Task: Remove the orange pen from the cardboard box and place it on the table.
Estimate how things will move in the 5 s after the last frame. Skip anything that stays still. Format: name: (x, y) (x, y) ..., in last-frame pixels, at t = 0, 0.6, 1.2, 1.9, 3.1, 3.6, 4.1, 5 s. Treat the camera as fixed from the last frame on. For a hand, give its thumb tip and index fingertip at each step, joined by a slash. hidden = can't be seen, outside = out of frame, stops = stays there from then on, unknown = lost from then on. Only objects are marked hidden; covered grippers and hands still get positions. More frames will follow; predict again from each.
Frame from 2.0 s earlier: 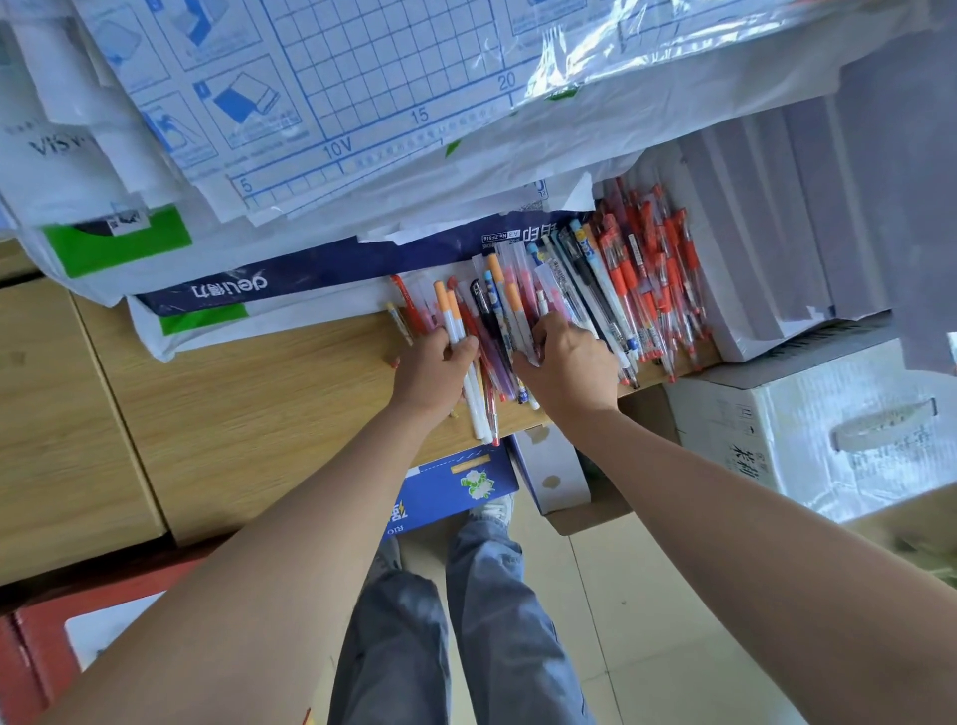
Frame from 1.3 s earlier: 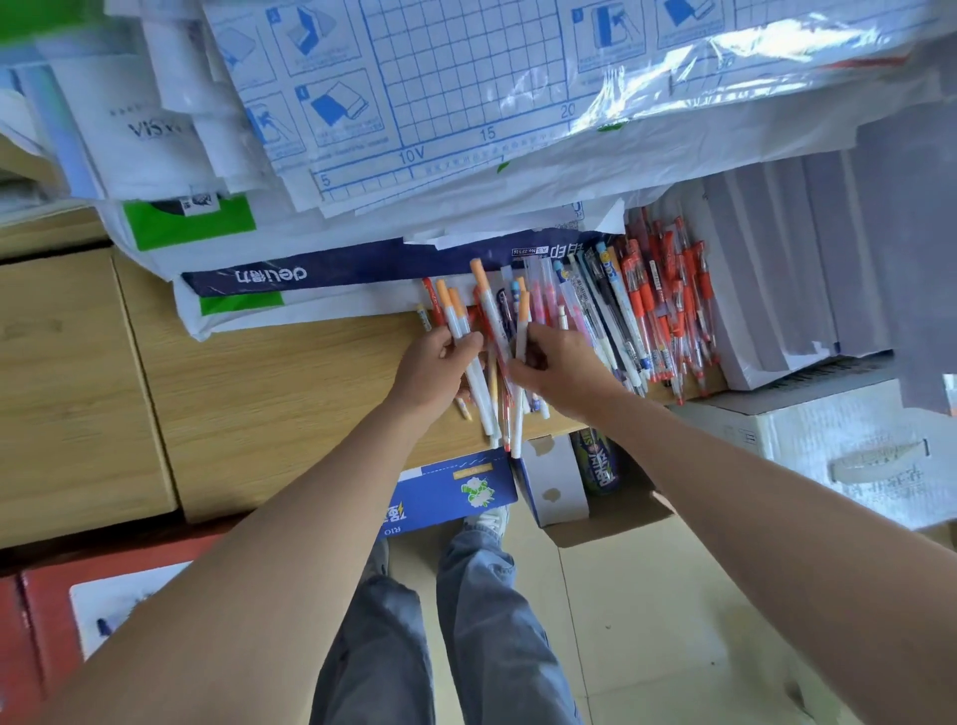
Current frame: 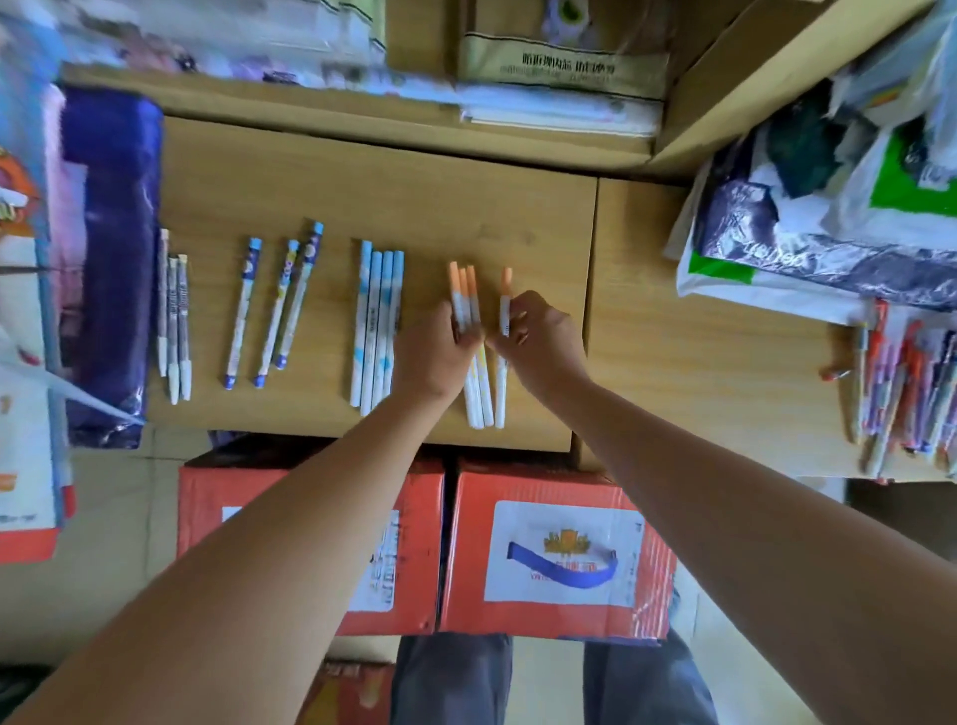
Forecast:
orange-capped white pen: outside outside outside outside outside outside outside (798, 415)
orange-capped white pen: hidden hidden hidden hidden (889, 419) (884, 406) (932, 413) (717, 395)
left hand: (481, 320)/(465, 331) (468, 334)/(457, 300) (481, 323)/(470, 304) (766, 445)/(763, 384) (884, 425)/(876, 408) (887, 424)/(858, 431) (955, 422)/(887, 441) (671, 384)/(654, 390)
right hand: (483, 323)/(506, 318) (493, 344)/(501, 329) (530, 347)/(526, 341) (905, 439)/(900, 432) (932, 409)/(931, 414) (951, 414)/(955, 421) outside (701, 419)/(722, 410)

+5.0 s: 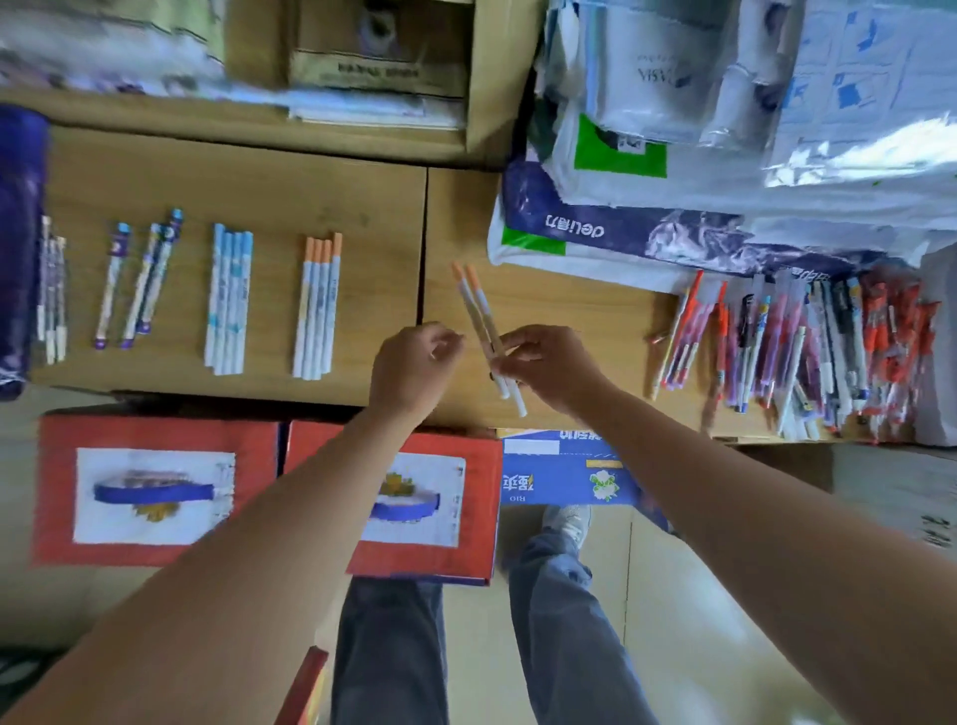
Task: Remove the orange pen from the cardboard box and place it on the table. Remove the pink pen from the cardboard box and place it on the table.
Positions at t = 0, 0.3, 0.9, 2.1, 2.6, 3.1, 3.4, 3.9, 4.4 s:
orange-capped white pen: (481, 332) (349, 303) (339, 299) (358, 304) stops
orange-capped white pen: (498, 342) (361, 315) (341, 304) (402, 315) stops
yellow pen: (668, 344) (668, 344) (668, 344) (668, 344) (679, 323) (693, 316) (689, 315) (691, 311) (711, 310)
left hand: (465, 336)/(461, 345) (303, 330)/(286, 301) (309, 311)/(292, 275) (656, 388)/(676, 361) (667, 371)/(671, 347) (669, 355)/(666, 340) (662, 358)/(661, 336) (673, 349)/(658, 345) (675, 344)/(655, 345)
right hand: (492, 366)/(499, 354) (361, 342)/(366, 328) (352, 313)/(355, 299) (732, 383)/(734, 384) (724, 373)/(725, 373) (692, 393)/(716, 405) (699, 396)/(715, 407) (711, 390)/(716, 397) (715, 368)/(721, 371)

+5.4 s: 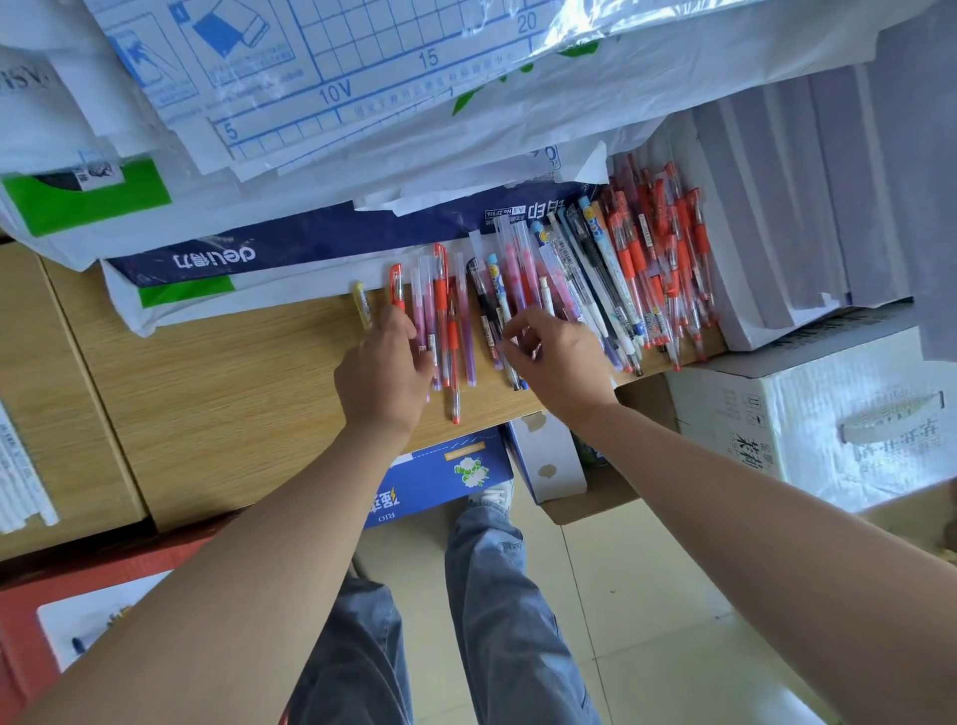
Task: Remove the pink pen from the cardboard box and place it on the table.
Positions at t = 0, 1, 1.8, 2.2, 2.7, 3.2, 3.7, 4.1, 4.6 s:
bunch of translucent pink pens: (426, 321) (433, 330) (466, 326) (462, 343) (453, 345) (440, 336) (423, 335) (418, 331) (390, 343)
translucent pink pens: (517, 277) (517, 277) (517, 277) (517, 277) (517, 277) (517, 277) (508, 284) (509, 280) (445, 342)
left hand: (424, 344)/(410, 334) (449, 327)/(425, 346) (472, 325)/(476, 345) (490, 330)/(481, 349) (463, 325)/(478, 346) (447, 316)/(464, 337) (428, 311)/(440, 338) (421, 308)/(434, 332) (398, 320)/(409, 339)
right hand: (510, 337)/(512, 334) (480, 350)/(493, 358) (493, 354)/(488, 359) (476, 380)/(476, 388) (574, 314)/(589, 307) (541, 290)/(546, 284) (488, 290)/(524, 278) (490, 281)/(516, 294) (428, 339)/(441, 356)

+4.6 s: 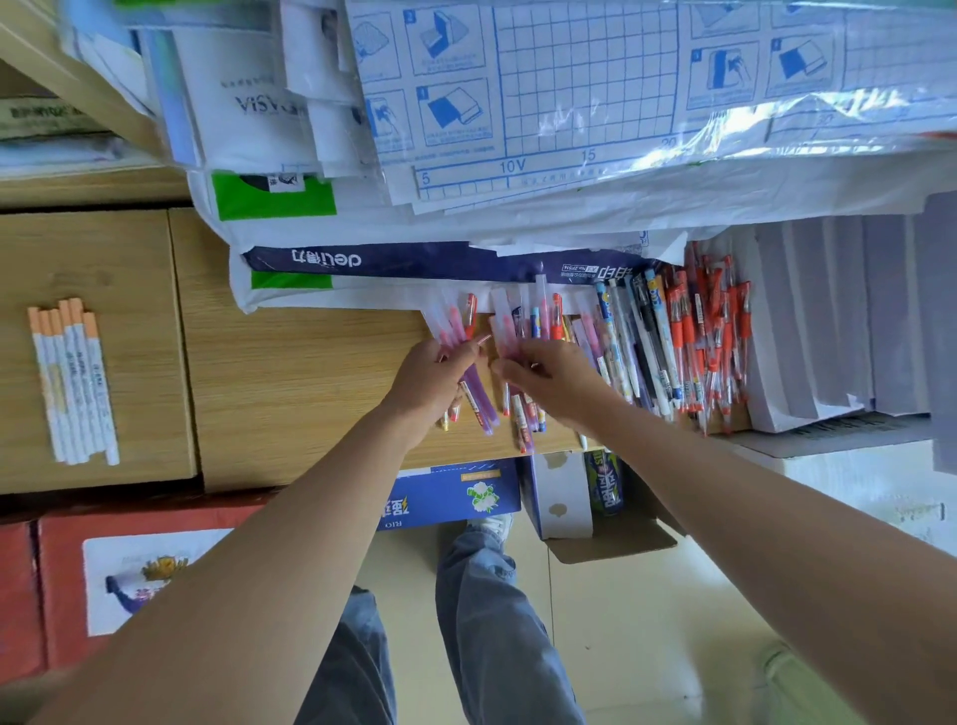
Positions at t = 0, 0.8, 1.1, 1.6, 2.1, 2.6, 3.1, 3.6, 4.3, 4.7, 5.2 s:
bunch of translucent pink pens: (464, 362) (57, 455) outside outside outside outside outside outside outside outside outside
translucent pink pens: (511, 371) (75, 475) outside outside outside outside outside outside outside outside outside
left hand: (473, 343)/(477, 362) (86, 429)/(73, 449) outside outside outside outside outside outside outside outside outside
right hand: (497, 365)/(504, 382) (77, 468)/(66, 488) outside outside outside outside outside outside outside outside outside

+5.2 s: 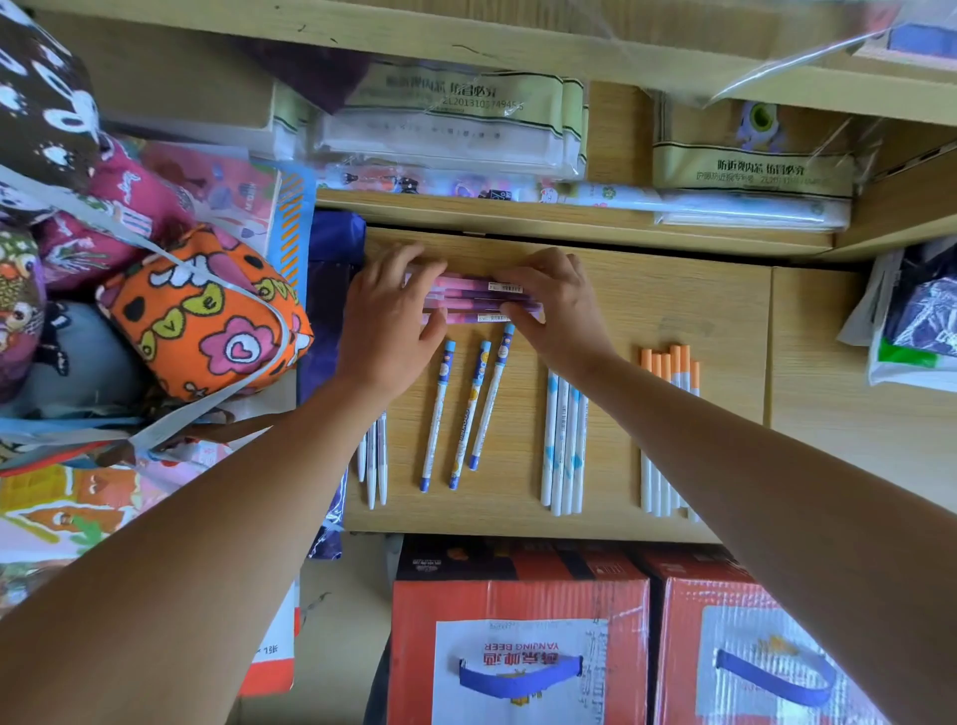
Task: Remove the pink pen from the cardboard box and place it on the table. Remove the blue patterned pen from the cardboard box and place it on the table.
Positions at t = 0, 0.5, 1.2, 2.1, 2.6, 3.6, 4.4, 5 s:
left hand: (436, 305)/(437, 267) (442, 311)/(442, 271) (459, 308)/(456, 270) outside outside outside outside outside
right hand: (509, 306)/(501, 272) (547, 294)/(540, 273) (554, 312)/(545, 287) outside outside outside outside outside

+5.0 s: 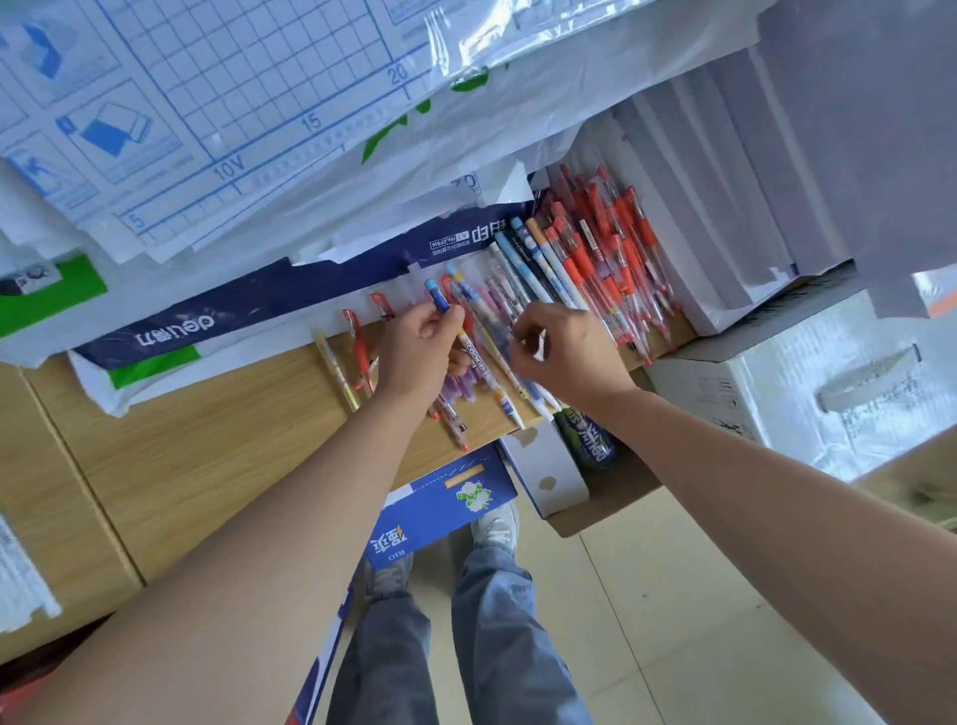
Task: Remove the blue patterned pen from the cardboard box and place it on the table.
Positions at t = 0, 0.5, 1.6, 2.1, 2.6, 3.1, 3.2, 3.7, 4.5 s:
blue patterned pen: (467, 345) (478, 337) (263, 465) outside outside outside outside outside outside
blue patterned pen: (516, 347) (493, 338) (268, 451) outside outside outside outside outside outside
left hand: (456, 308)/(465, 322) (460, 303)/(470, 312) (220, 429)/(243, 431) outside outside outside outside outside outside
right hand: (521, 343)/(522, 342) (562, 304)/(581, 294) (279, 478)/(269, 447) outside outside outside outside outside outside

